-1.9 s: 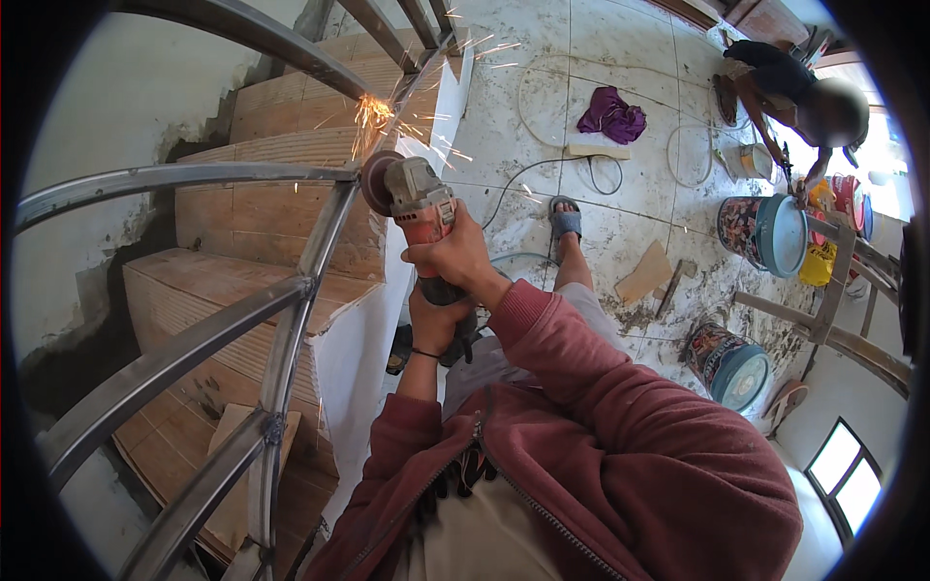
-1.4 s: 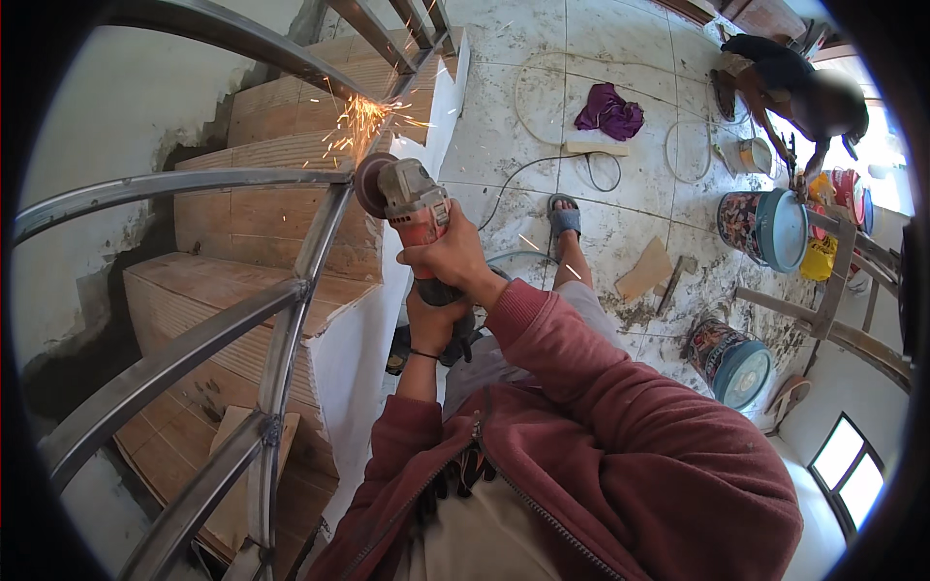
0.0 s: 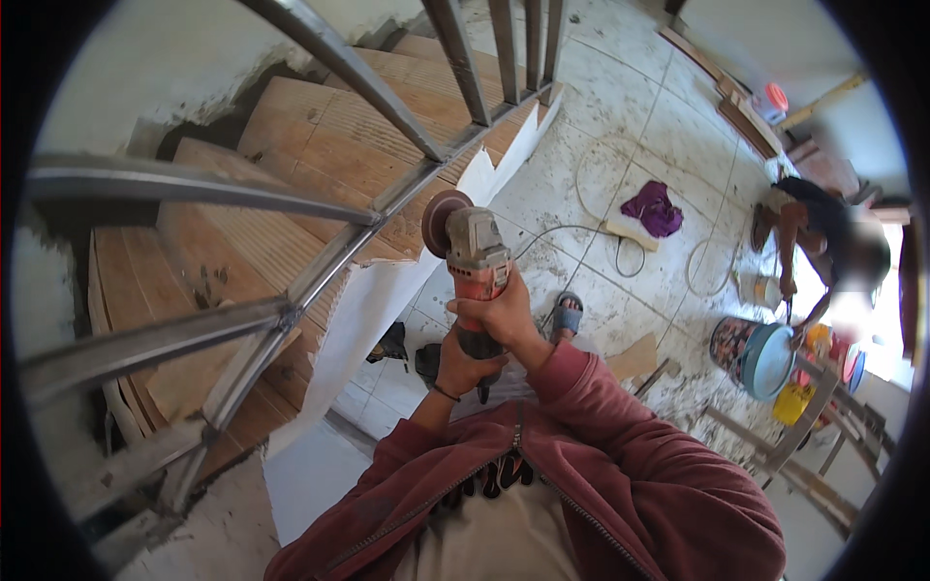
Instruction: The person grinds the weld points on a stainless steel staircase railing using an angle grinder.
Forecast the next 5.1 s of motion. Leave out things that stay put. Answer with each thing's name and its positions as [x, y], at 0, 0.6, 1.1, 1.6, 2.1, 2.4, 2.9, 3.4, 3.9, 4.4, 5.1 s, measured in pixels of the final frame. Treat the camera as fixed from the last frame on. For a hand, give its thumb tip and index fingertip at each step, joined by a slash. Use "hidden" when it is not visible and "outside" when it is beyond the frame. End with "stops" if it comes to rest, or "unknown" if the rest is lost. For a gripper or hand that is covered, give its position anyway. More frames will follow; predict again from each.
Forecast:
red and gray angle grinder: [477, 273] [453, 275] [449, 274] [449, 277] [452, 278] [448, 274] [453, 274] [456, 277] [462, 291] [411, 354] [390, 360]
left hand: [506, 360]/[481, 317] [495, 357]/[464, 310] [486, 353]/[458, 308] [487, 353]/[458, 310] [489, 355]/[460, 311] [489, 352]/[458, 309] [492, 353]/[458, 310] [495, 356]/[463, 313] [500, 369]/[471, 328] [480, 410]/[443, 366] [462, 409]/[425, 367]
right hand: [453, 303]/[485, 266] [433, 317]/[465, 270] [425, 313]/[458, 271] [425, 316]/[458, 275] [425, 315]/[459, 270] [425, 313]/[456, 271] [427, 314]/[458, 270] [435, 315]/[461, 270] [437, 330]/[468, 285] [400, 397]/[417, 341] [380, 407]/[392, 350]

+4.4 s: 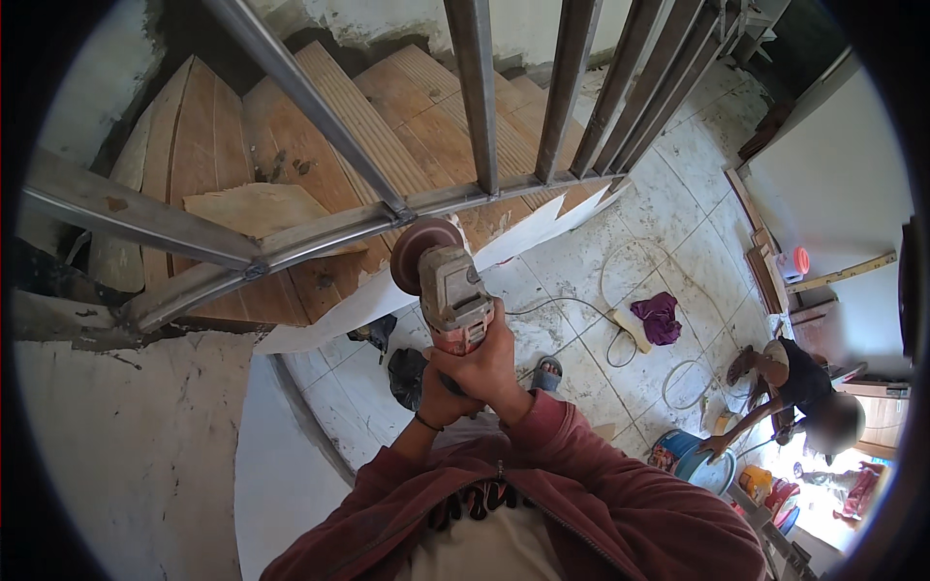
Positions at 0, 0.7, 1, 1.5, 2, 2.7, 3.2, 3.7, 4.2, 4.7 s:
red and gray angle grinder: [455, 318] [432, 316] [437, 311] [434, 312] [443, 312] [439, 308] stops
left hand: [490, 396]/[471, 345] [467, 392]/[449, 341] [470, 391]/[455, 341] [466, 390]/[448, 340] [469, 396]/[453, 346] [467, 395]/[446, 342] stops
right hand: [431, 349]/[470, 307] [409, 350]/[447, 303] [414, 345]/[453, 302] [409, 347]/[451, 303] [418, 348]/[460, 307] [416, 344]/[458, 304] stops

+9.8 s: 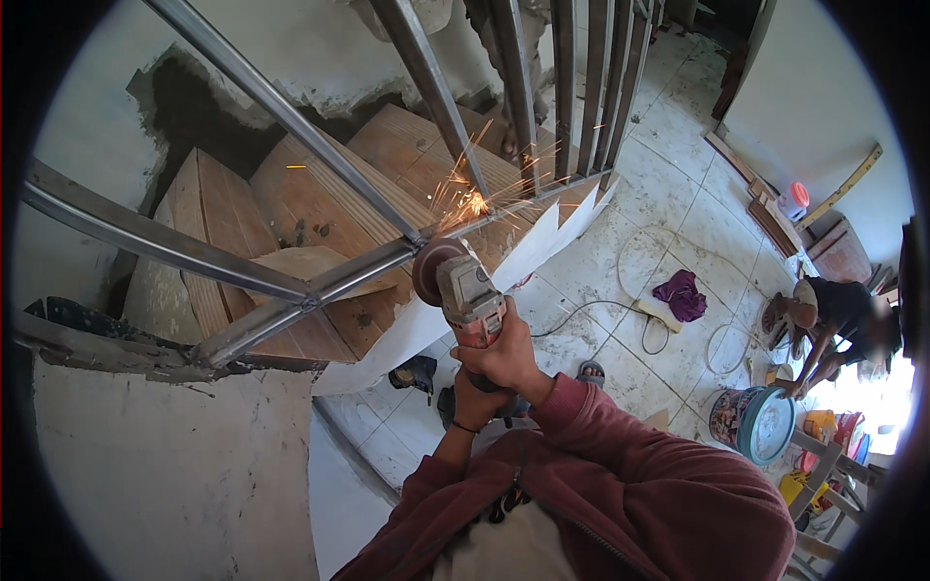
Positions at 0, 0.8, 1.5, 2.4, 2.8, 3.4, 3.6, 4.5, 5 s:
red and gray angle grinder: [475, 318] [472, 320] [471, 319] [469, 318] [469, 317] [524, 318] [549, 307] [495, 291] [490, 296]
left hand: [514, 388]/[491, 351] [513, 392]/[488, 350] [511, 391]/[489, 348] [512, 389]/[488, 347] [512, 389]/[487, 349] [557, 397]/[538, 362] [585, 387]/[559, 349] [532, 350]/[489, 324] [519, 356]/[480, 332]
right hand: [456, 352]/[486, 306] [455, 356]/[484, 308] [454, 355]/[484, 306] [453, 352]/[485, 308] [453, 353]/[484, 310] [514, 366]/[523, 323] [538, 356]/[548, 311] [476, 324]/[488, 289] [471, 330]/[478, 296]

